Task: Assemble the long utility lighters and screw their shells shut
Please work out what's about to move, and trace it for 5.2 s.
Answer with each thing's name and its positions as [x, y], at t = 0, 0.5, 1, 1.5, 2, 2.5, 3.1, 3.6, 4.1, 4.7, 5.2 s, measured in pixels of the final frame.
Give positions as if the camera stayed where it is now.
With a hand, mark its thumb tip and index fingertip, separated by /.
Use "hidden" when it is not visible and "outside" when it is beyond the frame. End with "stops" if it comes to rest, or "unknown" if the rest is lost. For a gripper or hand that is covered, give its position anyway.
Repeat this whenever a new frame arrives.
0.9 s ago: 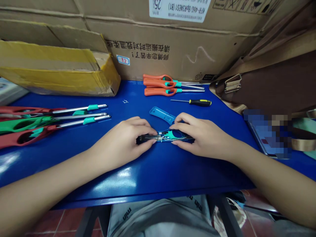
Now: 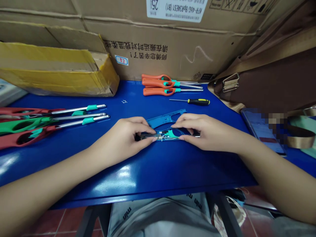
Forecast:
left hand: [157, 139]/[159, 135] [157, 138]/[161, 136] [158, 138]/[161, 137] [157, 138]/[159, 136] [156, 138]/[157, 137] [154, 139]/[155, 138] [153, 138]/[155, 137] [153, 138]/[156, 138] [153, 139]/[156, 138] [150, 136]/[154, 136] [150, 136]/[154, 133]
right hand: [180, 137]/[170, 131] [182, 135]/[173, 133] [184, 135]/[175, 134] [184, 136]/[176, 136] [182, 136]/[174, 133] [178, 142]/[166, 136] stops

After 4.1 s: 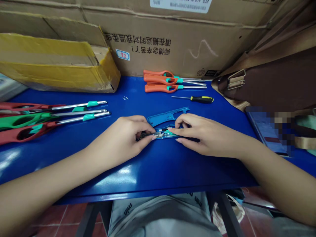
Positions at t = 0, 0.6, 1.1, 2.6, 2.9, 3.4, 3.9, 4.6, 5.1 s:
blue lighter body with teal trigger and metal tube: [168, 134] [167, 134] [167, 134] [165, 132] [168, 135] [173, 141] [172, 141] [172, 140] [174, 139]
left hand: [154, 136]/[157, 136] [152, 134]/[156, 134] [151, 133]/[155, 131] [150, 134]/[154, 134] [153, 136]/[156, 136] [159, 141]/[161, 142] [160, 142]/[162, 143] [162, 143]/[164, 138] [162, 141]/[163, 141]
right hand: [179, 140]/[169, 135] [179, 141]/[168, 135] [179, 141]/[167, 135] [177, 144]/[162, 135] [175, 134]/[166, 129] [176, 141]/[172, 138] [175, 138]/[172, 139] [176, 136]/[174, 138] [176, 133]/[176, 138]

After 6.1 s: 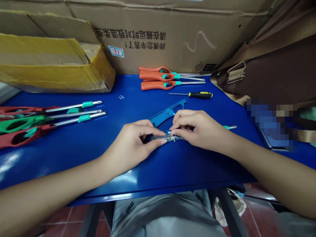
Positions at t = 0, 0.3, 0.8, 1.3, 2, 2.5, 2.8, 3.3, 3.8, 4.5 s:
blue lighter body with teal trigger and metal tube: [172, 137] [171, 138] [172, 137] [174, 135] [174, 132] stops
left hand: [166, 140]/[168, 136] [162, 141]/[166, 139] [161, 139]/[167, 136] [156, 139]/[163, 138] [157, 140]/[170, 136] [153, 139]/[170, 136] [153, 140]/[169, 135] [151, 138]/[171, 135] [151, 139]/[171, 136] [150, 141]/[170, 135]
right hand: [172, 131]/[172, 136] [171, 132]/[172, 137] [173, 135]/[170, 134] [178, 125]/[173, 126] [180, 140]/[178, 134] [180, 133]/[178, 138] [180, 133]/[178, 138] [180, 132]/[177, 138] [171, 130]/[173, 127] [183, 133]/[183, 137]

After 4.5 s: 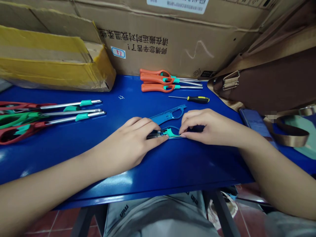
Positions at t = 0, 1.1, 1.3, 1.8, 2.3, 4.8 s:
blue lighter shell cover: [166, 115] [168, 117] [169, 117] [165, 131] [163, 133] [165, 131]
left hand: [149, 142]/[169, 137] [155, 130]/[160, 121] [153, 129]/[162, 115] [154, 139]/[157, 130] [152, 140]/[154, 131] unknown
right hand: [182, 135]/[181, 139] [179, 120]/[179, 122] [183, 113]/[183, 116] [173, 140]/[167, 128] [171, 142]/[166, 129] [176, 138]/[171, 132]

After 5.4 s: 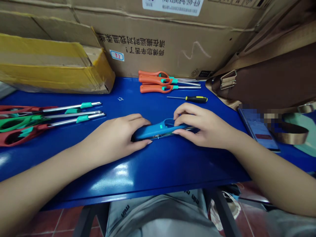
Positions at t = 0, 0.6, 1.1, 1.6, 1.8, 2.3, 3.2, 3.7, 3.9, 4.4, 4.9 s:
blue lighter shell cover: [160, 128] [164, 118] stops
left hand: [150, 141]/[151, 127] [154, 139]/[161, 125] [153, 139]/[168, 135] [152, 140]/[168, 135] [152, 140]/[168, 135] [151, 141]/[169, 136] stops
right hand: [177, 132]/[177, 130] [178, 124]/[177, 124] [179, 134]/[180, 140] unknown

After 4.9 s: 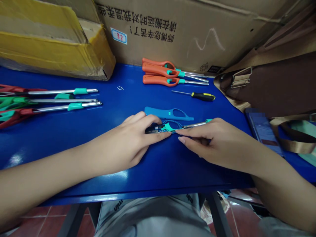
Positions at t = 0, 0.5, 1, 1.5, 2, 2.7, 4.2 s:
blue lighter shell cover: [167, 114] [167, 114] [167, 114] [167, 114] [167, 114] [168, 114] [163, 126]
left hand: [150, 139]/[173, 135] [150, 139]/[172, 136] [149, 139]/[173, 135] [150, 138]/[174, 136] [150, 139]/[173, 135] [155, 132]/[167, 127] [155, 134]/[158, 124]
right hand: [183, 139]/[174, 140] [181, 140]/[178, 147] [179, 140]/[185, 151] [181, 140]/[191, 153] [181, 140]/[186, 151] [186, 117]/[181, 116] [179, 133]/[181, 130]

